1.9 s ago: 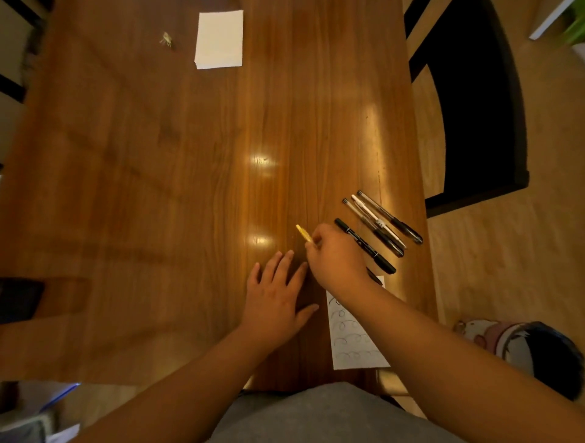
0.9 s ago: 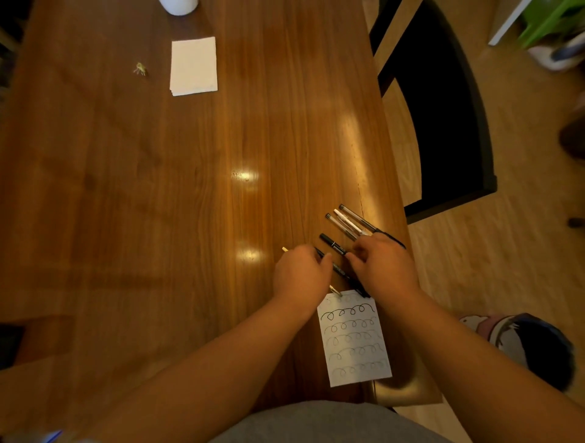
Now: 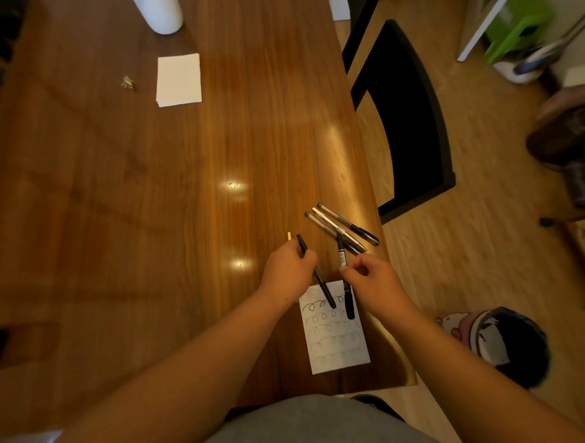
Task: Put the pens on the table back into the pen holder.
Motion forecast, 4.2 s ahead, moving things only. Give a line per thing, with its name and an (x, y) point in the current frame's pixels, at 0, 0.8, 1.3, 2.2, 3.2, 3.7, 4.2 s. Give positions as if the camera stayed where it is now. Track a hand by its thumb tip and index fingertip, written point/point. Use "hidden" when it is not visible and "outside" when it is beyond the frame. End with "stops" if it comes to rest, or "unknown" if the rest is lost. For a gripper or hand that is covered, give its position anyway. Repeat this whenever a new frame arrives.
slim black marker: (316, 271) outside outside outside outside outside outside
black marker with white label: (346, 276) outside outside outside outside outside outside
left hand: (311, 251)/(311, 259) outside outside outside outside outside outside
right hand: (342, 265)/(344, 274) outside outside outside outside outside outside

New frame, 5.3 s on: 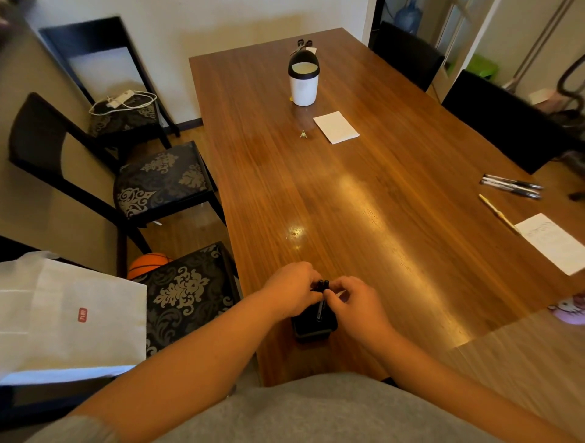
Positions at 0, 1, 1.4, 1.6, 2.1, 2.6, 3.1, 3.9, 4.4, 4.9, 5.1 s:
left hand: (324, 292)/(320, 288) (232, 410)/(229, 418) outside outside outside (542, 380)/(528, 380) outside (533, 188)/(535, 194) (500, 184)/(502, 191) (504, 185)/(505, 192) (507, 186)/(507, 194)
right hand: (325, 291)/(325, 292) (398, 396)/(391, 407) outside outside outside outside outside (561, 189)/(559, 190) (513, 181)/(513, 180) (509, 182)/(507, 181) (514, 184)/(515, 183)

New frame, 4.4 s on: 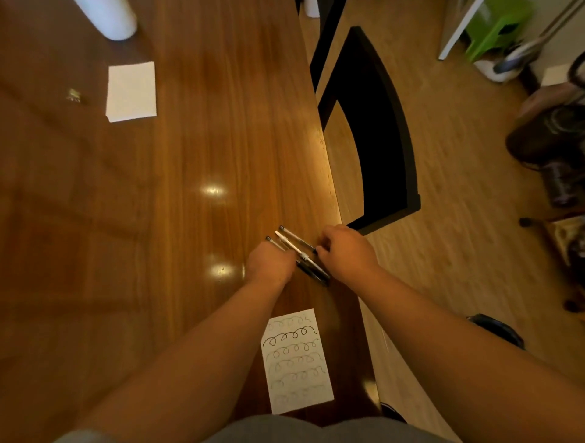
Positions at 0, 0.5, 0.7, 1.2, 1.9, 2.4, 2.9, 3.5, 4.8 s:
clear gel pen with black cap: (296, 260) (293, 268) (292, 270) (295, 309) outside outside outside outside outside
clear gel pen with black cap: (304, 243) (302, 239) (304, 241) (353, 318) outside outside outside outside outside
left hand: (291, 247)/(290, 257) (294, 250)/(289, 262) (291, 255)/(286, 267) (288, 322)/(299, 317) outside outside outside outside outside
right hand: (316, 245)/(320, 242) (310, 245)/(311, 241) (311, 250)/(316, 248) (361, 328)/(359, 342) outside outside outside outside outside

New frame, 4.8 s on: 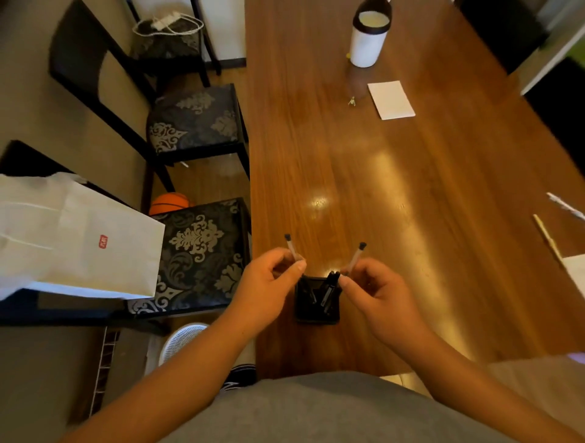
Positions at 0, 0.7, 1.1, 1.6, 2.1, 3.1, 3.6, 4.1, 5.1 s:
clear gel pen with black cap: (299, 265) (299, 293) (303, 306) (298, 314) (294, 299) hidden hidden hidden hidden
clear gel pen with black cap: (352, 264) (318, 297) (309, 307) (306, 315) (297, 304) hidden hidden hidden hidden
left hand: (302, 261)/(306, 265) (301, 297)/(301, 289) (303, 310)/(307, 298) (300, 323)/(304, 307) (247, 353)/(247, 351) outside outside outside/(574, 437) outside
right hand: (340, 279)/(344, 284) (319, 303)/(315, 296) (312, 314)/(307, 307) (308, 322)/(303, 312) (354, 343)/(352, 346) outside outside outside outside

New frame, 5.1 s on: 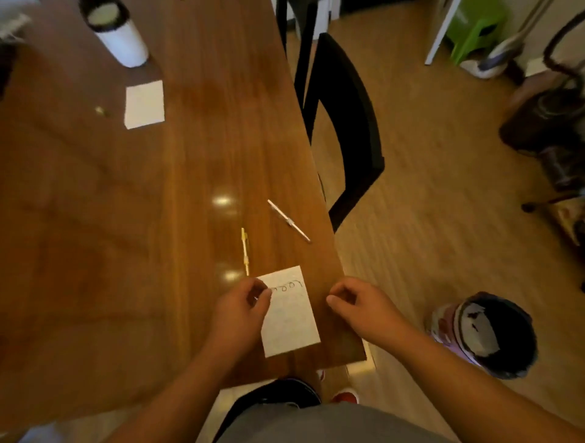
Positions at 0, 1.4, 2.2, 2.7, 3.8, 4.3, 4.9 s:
yellow pen: (245, 251) (260, 278) outside outside outside outside outside
white pen: (289, 221) (321, 269) outside outside outside outside outside
left hand: (270, 290)/(270, 289) (258, 283)/(265, 284) outside outside outside outside outside
right hand: (326, 294)/(327, 297) (324, 275)/(321, 280) outside outside outside outside outside

